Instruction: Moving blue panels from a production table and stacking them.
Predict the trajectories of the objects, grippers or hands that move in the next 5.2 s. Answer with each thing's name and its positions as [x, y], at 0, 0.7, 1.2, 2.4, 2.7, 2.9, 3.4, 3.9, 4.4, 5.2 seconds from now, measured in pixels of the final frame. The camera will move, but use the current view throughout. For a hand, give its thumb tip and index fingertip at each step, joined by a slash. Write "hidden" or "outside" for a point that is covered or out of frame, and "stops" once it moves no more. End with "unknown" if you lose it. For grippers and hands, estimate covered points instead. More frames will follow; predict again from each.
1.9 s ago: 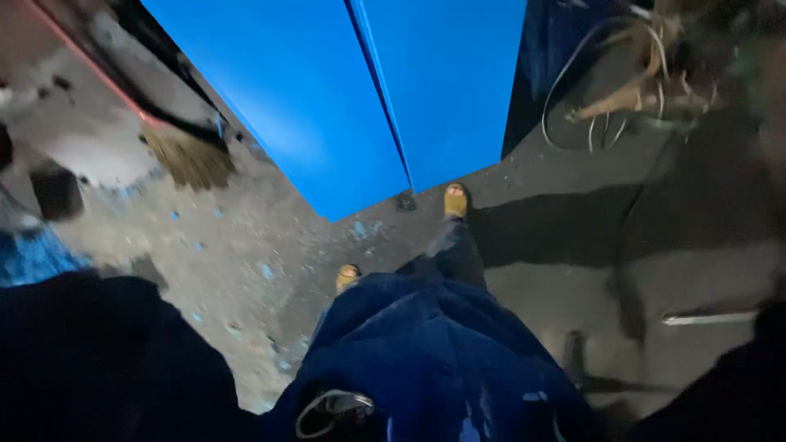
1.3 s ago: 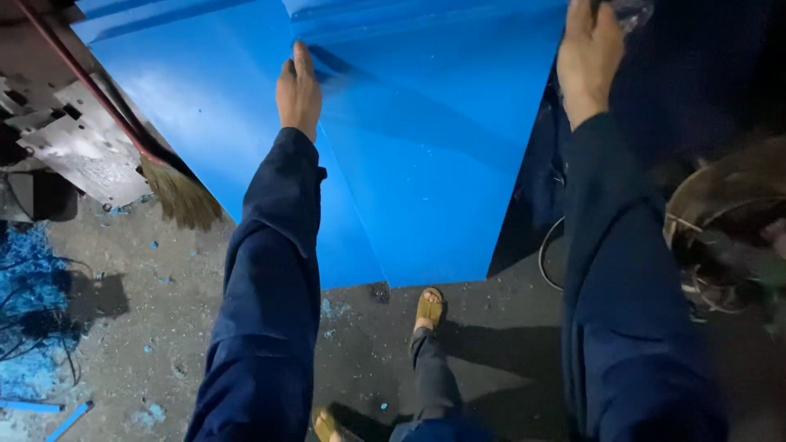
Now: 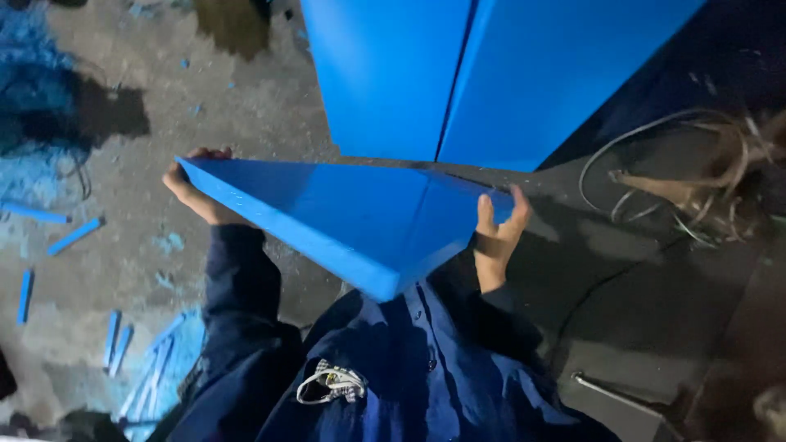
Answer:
long blue panel: [356, 221] [352, 284] [346, 297] [25, 411] [26, 436] outside outside outside outside outside
left hand: [164, 169]/[200, 157] [271, 203]/[256, 210] [248, 261]/[243, 269] outside outside outside outside outside outside [174, 407]/[192, 399]
right hand: [482, 212]/[503, 194] [460, 245]/[451, 241] [423, 253]/[417, 255] outside outside outside outside outside outside outside

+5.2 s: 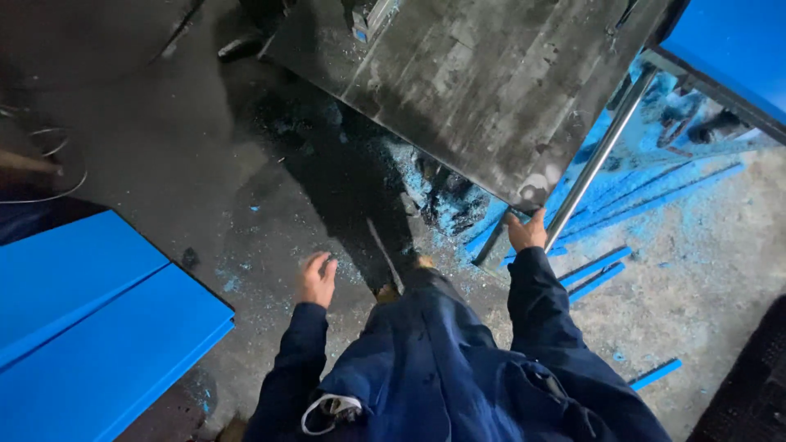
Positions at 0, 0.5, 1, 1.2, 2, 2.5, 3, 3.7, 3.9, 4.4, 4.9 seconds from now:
left hand: [333, 264]/[325, 257] [339, 122]/[331, 117] outside outside [415, 1]/outside [415, 1]/outside [412, 3]/outside [410, 3]/outside [411, 4]/outside [411, 7]/outside [414, 1]/outside
right hand: [512, 214]/[539, 208] [510, 205]/[538, 214] [502, 180]/[541, 187] [498, 166]/[544, 168] [460, 103]/[494, 67] stops

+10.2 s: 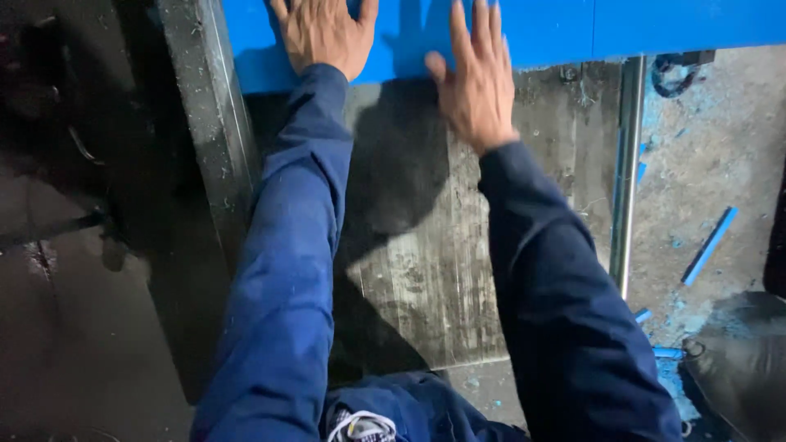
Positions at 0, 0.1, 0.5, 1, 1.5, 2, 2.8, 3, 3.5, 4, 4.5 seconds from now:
squarish blue cut panel: [411, 27] [413, 31] [409, 51] [410, 92] [420, 135] [429, 209] [473, 415] [466, 390] [547, 412] outside outside
right hand: [429, 61]/[461, 7] [426, 26]/outside [426, 45]/outside [428, 88]/[457, 36] [432, 132]/[461, 83] [438, 208]/[463, 163] [512, 435]/[549, 412] [549, 425]/[555, 409] [636, 413]/[632, 390] outside [719, 357]/[708, 358]

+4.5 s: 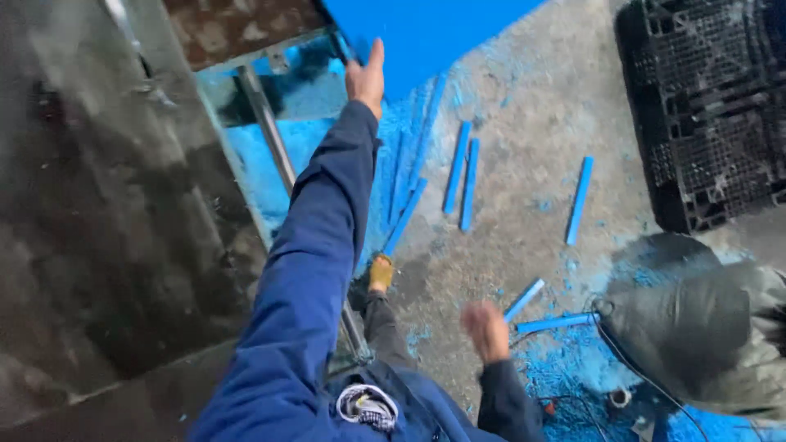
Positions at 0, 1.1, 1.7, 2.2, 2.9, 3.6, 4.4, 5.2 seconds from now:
squarish blue cut panel: [424, 22] outside outside outside outside outside outside hidden
left hand: [377, 50]/[371, 51] [0, 429]/[26, 408] [38, 409]/[54, 395] [43, 380]/[56, 368] outside/[1, 337] outside/[11, 327] outside unknown
right hand: [487, 305]/[482, 309] [173, 404]/[187, 400] [224, 368]/[240, 368] [269, 358]/[275, 357] [127, 355]/[144, 348] [145, 357]/[157, 353] [147, 354]/[159, 347] outside

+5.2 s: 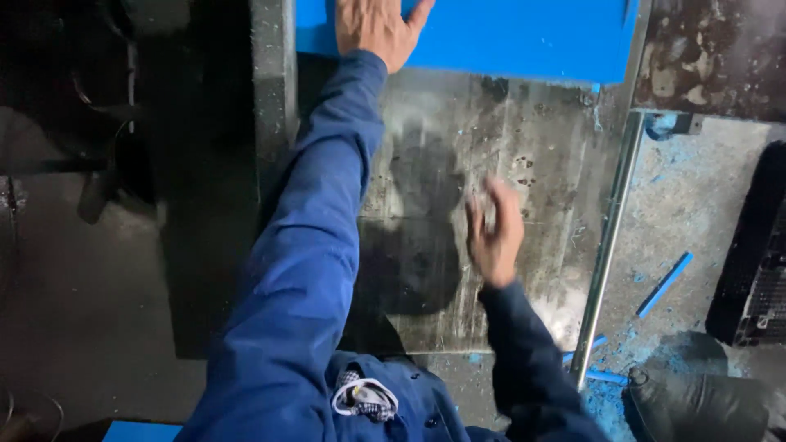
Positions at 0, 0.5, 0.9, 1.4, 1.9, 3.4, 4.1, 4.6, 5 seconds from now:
squarish blue cut panel: [482, 40] [459, 42] [468, 81] [475, 169] [484, 330] [483, 327] outside outside outside
right hand: [474, 200]/[489, 180] [464, 65]/[498, 20] [462, 123]/[494, 83] [454, 213]/[484, 174] [478, 384]/[505, 353] [513, 384]/[496, 375] outside [766, 389]/[755, 368] unknown

